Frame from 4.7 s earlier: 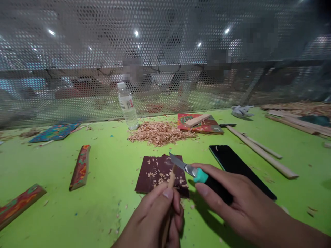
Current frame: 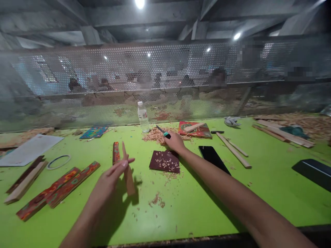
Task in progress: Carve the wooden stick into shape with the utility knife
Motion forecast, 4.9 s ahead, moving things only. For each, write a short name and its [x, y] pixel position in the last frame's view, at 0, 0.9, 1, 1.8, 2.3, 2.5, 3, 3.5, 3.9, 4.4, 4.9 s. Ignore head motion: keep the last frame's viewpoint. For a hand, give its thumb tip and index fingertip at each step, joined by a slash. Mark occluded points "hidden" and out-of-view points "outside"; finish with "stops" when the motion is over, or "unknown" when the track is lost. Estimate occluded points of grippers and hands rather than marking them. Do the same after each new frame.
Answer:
tapered wooden stick: [127, 171] [152, 189] [150, 188] [148, 186] [157, 186] [155, 187] [156, 195] [157, 196] stops
black and teal utility knife: [166, 134] [199, 182] [196, 185] [186, 186] [186, 183] [186, 182] [171, 200] [170, 210] [171, 209] [171, 206] [177, 201]
left hand: [129, 159]/[133, 159] [152, 188]/[150, 175] [152, 187]/[151, 176] [149, 188]/[152, 181] [156, 189]/[160, 184] [159, 191]/[161, 193] [166, 203]/[164, 201] [170, 216]/[166, 205] [171, 216]/[171, 208] [172, 210]/[174, 198] [171, 208]/[168, 214]
right hand: [162, 135]/[163, 131] [184, 181]/[182, 180] [181, 184]/[179, 182] [177, 190]/[176, 192] unknown

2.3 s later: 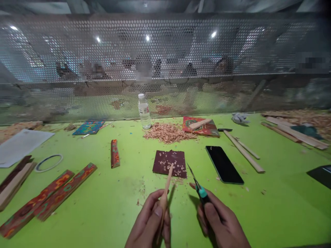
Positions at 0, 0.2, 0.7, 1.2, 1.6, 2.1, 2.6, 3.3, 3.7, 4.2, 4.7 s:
tapered wooden stick: [164, 198] [162, 199] [163, 207] [164, 208] [165, 210] [166, 209] [164, 208] [164, 208] [164, 208] stops
black and teal utility knife: [197, 194] [197, 193] [180, 212] [180, 225] [181, 224] [181, 222] [189, 216] [183, 218] [193, 206] [190, 209] [183, 221]
left hand: [164, 203]/[166, 193] [168, 206]/[168, 203] [176, 220]/[172, 213] [182, 237]/[174, 218] [184, 237]/[182, 225] [184, 229]/[184, 210] [181, 225]/[176, 228] [180, 223]/[173, 228] [178, 216]/[172, 223] [169, 214]/[163, 218] [175, 221]/[170, 230]

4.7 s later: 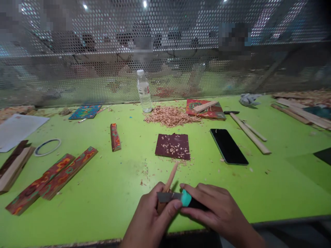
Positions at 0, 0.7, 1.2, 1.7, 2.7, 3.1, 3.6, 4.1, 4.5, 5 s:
tapered wooden stick: [166, 189] [166, 186] [162, 185] [162, 184] [168, 193] [168, 190] stops
black and teal utility knife: [186, 198] [199, 182] [196, 181] [195, 181] [188, 199] [196, 188] [186, 197] [188, 192] [185, 196] [186, 195]
left hand: [179, 199]/[173, 206] [176, 192]/[173, 197] [169, 184]/[166, 201] [162, 180]/[166, 203] [182, 197]/[179, 214] [182, 195]/[177, 208] [182, 197]/[177, 211] [180, 193]/[178, 200] [182, 198]/[172, 205] [181, 194]/[179, 203]
right hand: [185, 209]/[180, 187] [195, 190]/[193, 172] [194, 189]/[192, 173] [194, 189]/[192, 173] [186, 207]/[181, 186] [192, 196]/[189, 176] [184, 207]/[181, 186] [188, 201]/[185, 181] [185, 207]/[181, 185] [185, 203]/[182, 183]

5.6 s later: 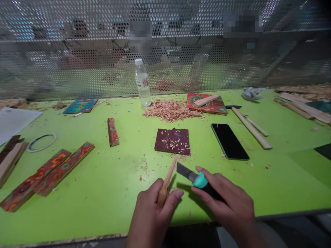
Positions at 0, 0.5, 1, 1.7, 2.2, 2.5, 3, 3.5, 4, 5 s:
tapered wooden stick: [167, 183] [165, 181] [169, 181] [162, 179] [160, 177] [160, 177] [163, 179] [161, 177] [165, 179] [166, 180]
black and teal utility knife: [201, 181] [204, 179] [183, 180] [201, 168] [198, 171] [196, 172] [194, 173] [191, 176] [183, 192] [183, 190]
left hand: [178, 188]/[168, 203] [163, 178]/[165, 207] [170, 183]/[173, 197] [163, 181]/[166, 184] [168, 183]/[163, 178] [173, 194]/[162, 177] [174, 206]/[164, 167] [177, 199]/[168, 181] [182, 196]/[172, 191] [178, 190]/[170, 198]
right hand: [196, 185]/[195, 169] [197, 183]/[196, 170] [177, 186]/[174, 182] [188, 173]/[191, 177] [188, 177]/[187, 176] [187, 178]/[187, 177] [186, 180]/[185, 176] [182, 183]/[183, 177] [182, 201]/[174, 180] [183, 198]/[178, 179]

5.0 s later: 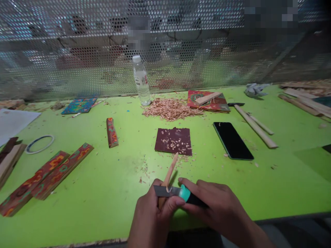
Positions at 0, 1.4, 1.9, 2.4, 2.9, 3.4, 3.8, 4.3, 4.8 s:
black and teal utility knife: [185, 193] [186, 195] [185, 192] [186, 192] [185, 195] [184, 192] [193, 182] [184, 192] [206, 183]
left hand: [179, 193]/[170, 201] [178, 194]/[172, 202] [173, 188]/[172, 197] [177, 194]/[175, 197] [178, 195]/[176, 206] [173, 188]/[176, 200] [174, 192]/[170, 202] [176, 188]/[176, 196] [175, 188]/[169, 206]
right hand: [184, 202]/[179, 182] [184, 206]/[178, 183] [184, 201]/[181, 180] [186, 201]/[180, 179] [184, 208]/[177, 183] [182, 201]/[181, 180] [189, 191]/[187, 172] [182, 201]/[180, 179] [199, 186]/[197, 169]

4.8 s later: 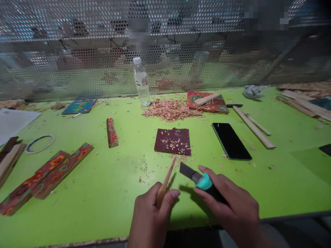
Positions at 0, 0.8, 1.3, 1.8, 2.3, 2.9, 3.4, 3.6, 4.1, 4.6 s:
black and teal utility knife: [204, 182] [185, 197] [185, 194] [200, 192] [195, 182] [185, 197] [185, 196] [187, 197] [187, 199] [187, 200]
left hand: [174, 187]/[169, 205] [180, 197]/[173, 204] [175, 193]/[174, 203] [176, 193]/[172, 202] [170, 189]/[176, 197] [180, 199]/[181, 202] [173, 195]/[175, 204] [175, 196]/[176, 207] [179, 201]/[178, 193] [175, 199]/[174, 193]
right hand: [198, 185]/[196, 168] [184, 210]/[177, 183] [184, 206]/[180, 183] [191, 195]/[190, 175] [194, 189]/[189, 175] [186, 209]/[177, 185] [183, 208]/[179, 186] [185, 208]/[181, 184] [189, 209]/[179, 185] [187, 213]/[179, 189]

